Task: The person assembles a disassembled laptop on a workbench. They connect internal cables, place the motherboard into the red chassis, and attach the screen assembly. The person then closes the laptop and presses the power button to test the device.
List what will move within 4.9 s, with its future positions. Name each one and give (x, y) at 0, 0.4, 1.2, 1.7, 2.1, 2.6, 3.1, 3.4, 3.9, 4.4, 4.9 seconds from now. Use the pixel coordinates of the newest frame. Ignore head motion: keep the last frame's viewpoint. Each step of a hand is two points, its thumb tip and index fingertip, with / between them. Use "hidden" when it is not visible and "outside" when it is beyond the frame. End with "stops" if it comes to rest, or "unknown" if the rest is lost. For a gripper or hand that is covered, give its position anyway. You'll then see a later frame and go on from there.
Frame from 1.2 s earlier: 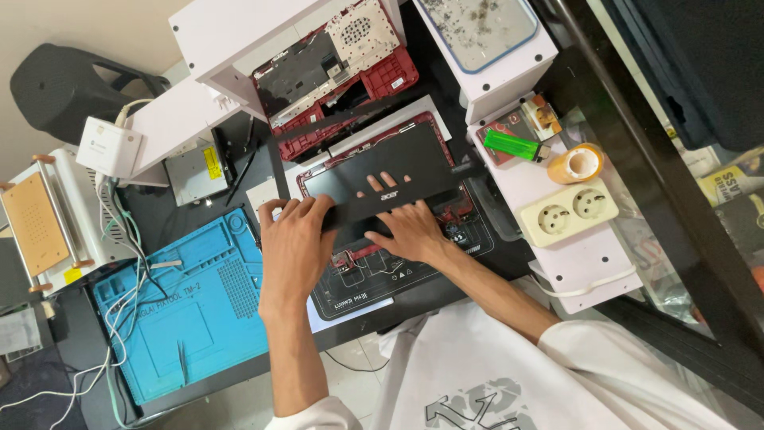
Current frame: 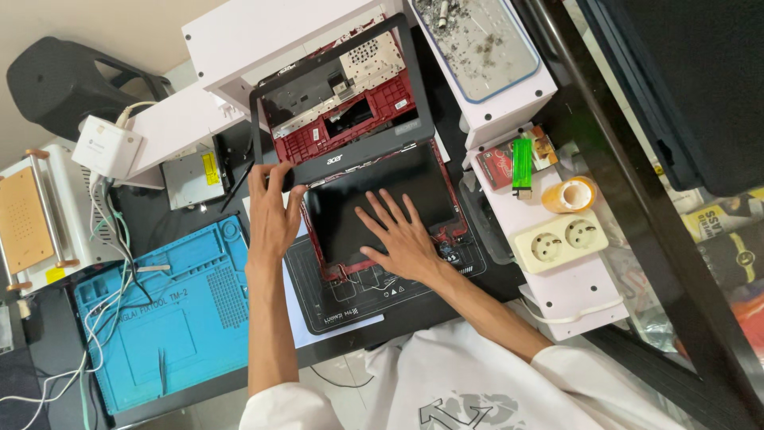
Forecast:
black Acer screen bezel: (340, 96) (340, 95) (330, 82) (332, 87) (331, 102) stops
thin black screwdriver: (240, 263) (240, 263) (240, 263) (240, 263) (240, 263) (240, 263) (240, 263) (240, 263) (235, 276) (260, 264) (277, 250)
left hand: (305, 184)/(290, 165) (307, 187)/(289, 169) (308, 146)/(293, 129) (299, 160)/(294, 142) (300, 244)/(305, 237) (327, 270)/(323, 259) (340, 286)/(332, 278) (341, 287)/(331, 280) (257, 285)/(250, 287) (281, 274)/(287, 269) (289, 252)/(297, 248)
right hand: (363, 250)/(358, 207) (362, 250)/(358, 206) (360, 252)/(356, 208) (360, 251)/(356, 207) (363, 253)/(357, 212) (372, 258)/(359, 241) (368, 276)/(356, 250) (368, 276)/(355, 249) (370, 275)/(356, 245) (370, 271)/(356, 239) (368, 263)/(360, 233)

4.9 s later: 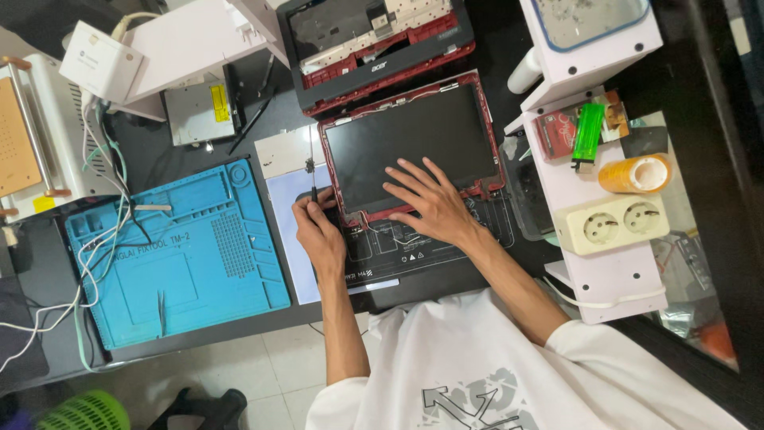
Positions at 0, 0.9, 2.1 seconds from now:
thin black screwdriver: (314, 195) (308, 219) (334, 212)
left hand: (310, 201)/(319, 197) (310, 224)/(306, 226) (323, 225)/(327, 214)
right hand: (392, 220)/(386, 188) (366, 227)/(360, 208) (365, 229)/(359, 209)

